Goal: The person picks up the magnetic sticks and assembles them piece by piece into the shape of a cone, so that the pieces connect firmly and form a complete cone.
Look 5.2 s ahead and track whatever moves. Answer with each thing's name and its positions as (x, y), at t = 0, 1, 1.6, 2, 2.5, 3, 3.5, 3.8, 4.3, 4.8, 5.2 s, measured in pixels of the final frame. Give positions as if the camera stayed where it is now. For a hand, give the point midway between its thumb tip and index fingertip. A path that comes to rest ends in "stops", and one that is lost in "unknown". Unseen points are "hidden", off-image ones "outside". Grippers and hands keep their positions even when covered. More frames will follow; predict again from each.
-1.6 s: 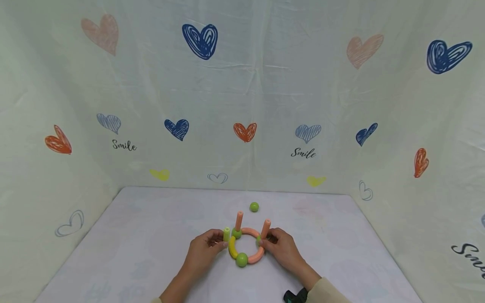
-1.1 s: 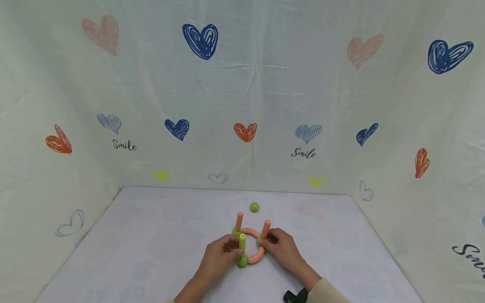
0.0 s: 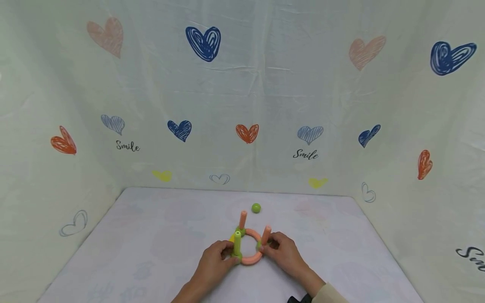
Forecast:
pink magnetic stick: (265, 236) (260, 244) stops
right hand: (259, 247) (259, 255) (268, 222) (264, 205) (256, 202) (254, 208) (254, 212) (253, 213) (251, 209) stops

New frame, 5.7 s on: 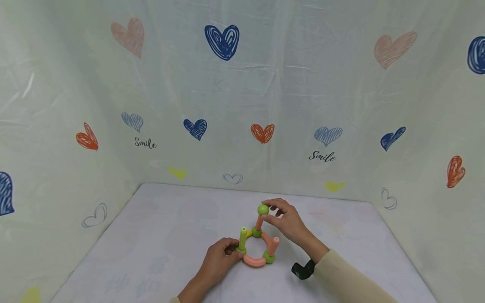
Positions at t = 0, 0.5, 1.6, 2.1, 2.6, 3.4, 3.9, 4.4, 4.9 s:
green magnetic ball: (263, 210) (262, 212) (258, 220) stops
pink magnetic stick: (274, 247) (274, 247) (274, 247) (274, 247) (274, 247) (274, 247) (272, 246) (267, 239) (264, 238)
left hand: (240, 252) (240, 251) (245, 245) (245, 245) (245, 245) (245, 228) (257, 223) stops
right hand: (259, 212) (259, 213) (252, 222) (251, 225) (251, 225) (272, 237) (269, 249) (264, 244) (262, 244)

